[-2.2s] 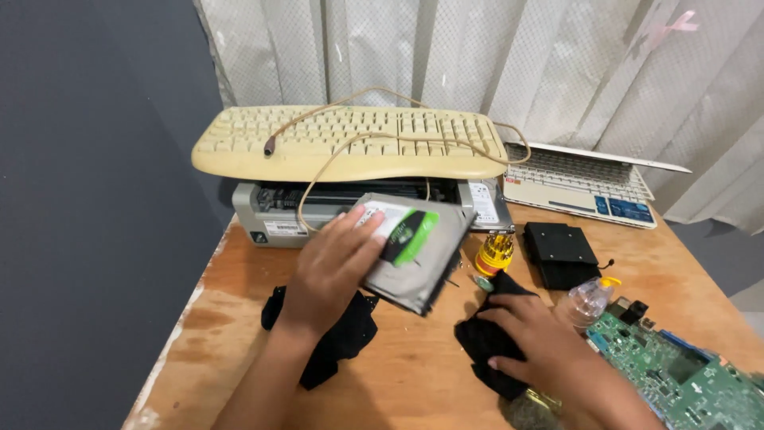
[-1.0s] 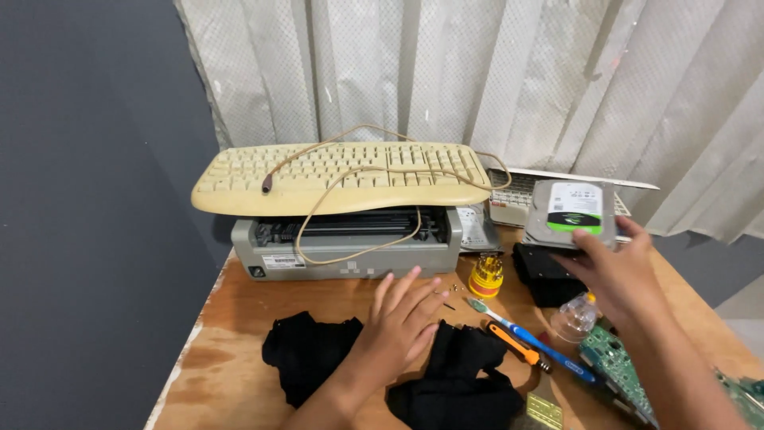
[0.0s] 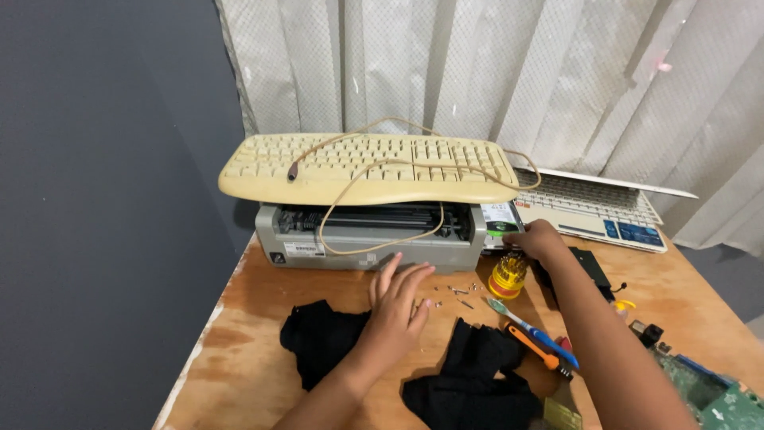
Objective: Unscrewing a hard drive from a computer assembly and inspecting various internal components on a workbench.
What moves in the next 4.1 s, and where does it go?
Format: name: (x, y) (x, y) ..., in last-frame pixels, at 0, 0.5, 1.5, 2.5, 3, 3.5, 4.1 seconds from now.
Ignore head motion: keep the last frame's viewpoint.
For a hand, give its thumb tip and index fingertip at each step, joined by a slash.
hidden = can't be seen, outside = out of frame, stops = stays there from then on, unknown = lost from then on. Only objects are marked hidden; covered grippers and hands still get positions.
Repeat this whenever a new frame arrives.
small silver screws: (439, 297) (439, 297) (390, 297) stops
left hand: (429, 302)/(432, 269) (409, 326)/(408, 302) (394, 300)/(392, 293) (384, 300)/(383, 288) (386, 300)/(389, 288) (382, 298)/(384, 284) (381, 305)/(381, 291)
right hand: (501, 238)/(520, 245) (459, 312)/(455, 297) (394, 297)/(396, 292) (427, 281)/(420, 272) (459, 305)/(463, 297) (457, 310)/(453, 303) (449, 294)/(445, 283)

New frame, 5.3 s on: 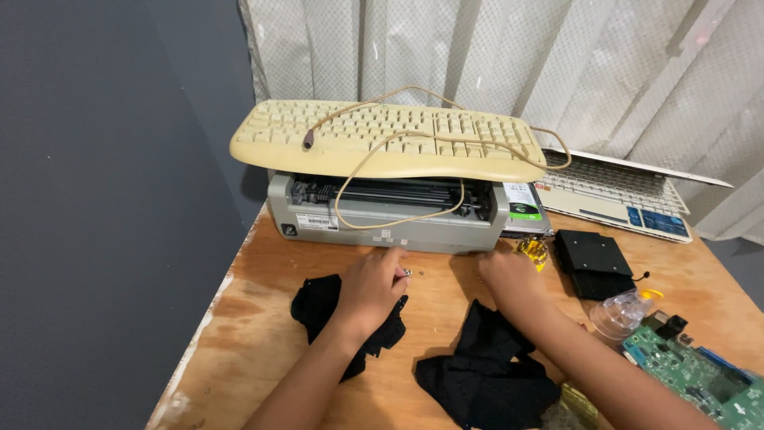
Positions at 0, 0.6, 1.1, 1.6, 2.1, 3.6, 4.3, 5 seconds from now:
black cloth: (487, 370) (487, 370) (487, 370) (475, 369) (416, 293) (374, 281) (354, 286) (354, 286)
black heatsink with blue fan: (593, 262) (593, 262) (593, 262) (593, 262) (593, 262) (710, 227) (515, 281) (519, 280)
left hand: (405, 282)/(407, 259) (391, 273)/(393, 251) (391, 274)/(394, 252) (406, 266)/(404, 247) (399, 302)/(427, 263) (389, 299)/(381, 251) (492, 296)/(491, 273) (488, 299)/(481, 264)
right hand: (500, 272)/(495, 281) (499, 274)/(481, 266) (482, 271)/(469, 260) (485, 413)/(451, 347) (545, 350)/(544, 306) outside/(692, 174) (585, 285)/(536, 258) (551, 309)/(548, 267)

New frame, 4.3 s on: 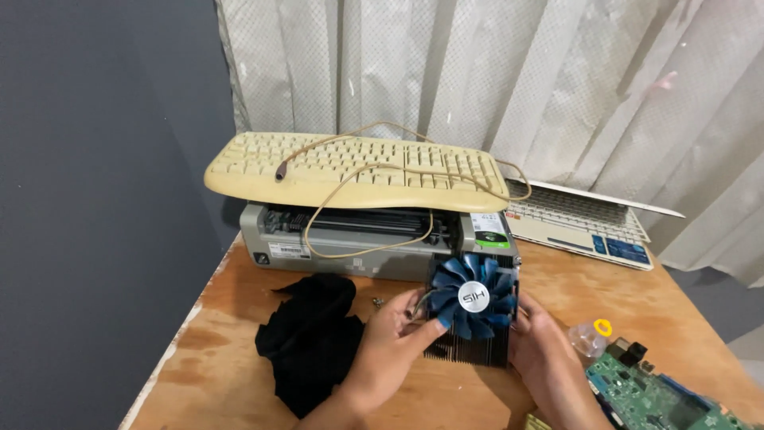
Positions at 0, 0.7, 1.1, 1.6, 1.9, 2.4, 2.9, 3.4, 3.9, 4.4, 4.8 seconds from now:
black heatsink with blue fan: (473, 307) (477, 306) (480, 309) (484, 308) (494, 299) (496, 295) (465, 292) (478, 303) (482, 320) (497, 325) (521, 330)
left hand: (448, 322)/(449, 299) (445, 325)/(440, 291) (444, 328)/(441, 293) (441, 329)/(438, 286) (424, 306)/(431, 295) (409, 289)/(426, 276) (439, 320)/(429, 280) (450, 336)/(442, 291) (461, 353)/(451, 309) (437, 333)/(471, 318) (467, 373)/(423, 270)
right hand: (534, 311)/(494, 284) (505, 335)/(506, 293) (501, 333)/(501, 289) (523, 323)/(506, 302) (533, 313)/(514, 292) (535, 312)/(520, 289) (513, 334)/(528, 292) (508, 344)/(550, 284) (509, 338)/(540, 278) (505, 370)/(528, 287) (500, 378)/(599, 289)

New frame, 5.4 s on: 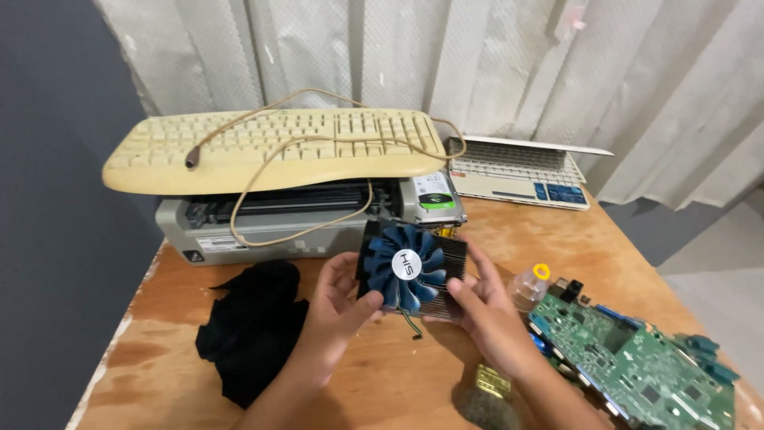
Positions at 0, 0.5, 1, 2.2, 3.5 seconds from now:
black heatsink with blue fan: (412, 270) (405, 271) (420, 272) (403, 291) (320, 259)
left hand: (375, 296)/(361, 260) (350, 274)/(353, 249) (366, 291)/(362, 260) (355, 283)/(364, 258) (292, 251)/(287, 233)
right hand: (452, 282)/(459, 236) (435, 291)/(453, 254) (451, 286)/(462, 261) (440, 290)/(439, 264) (449, 323)/(461, 295)

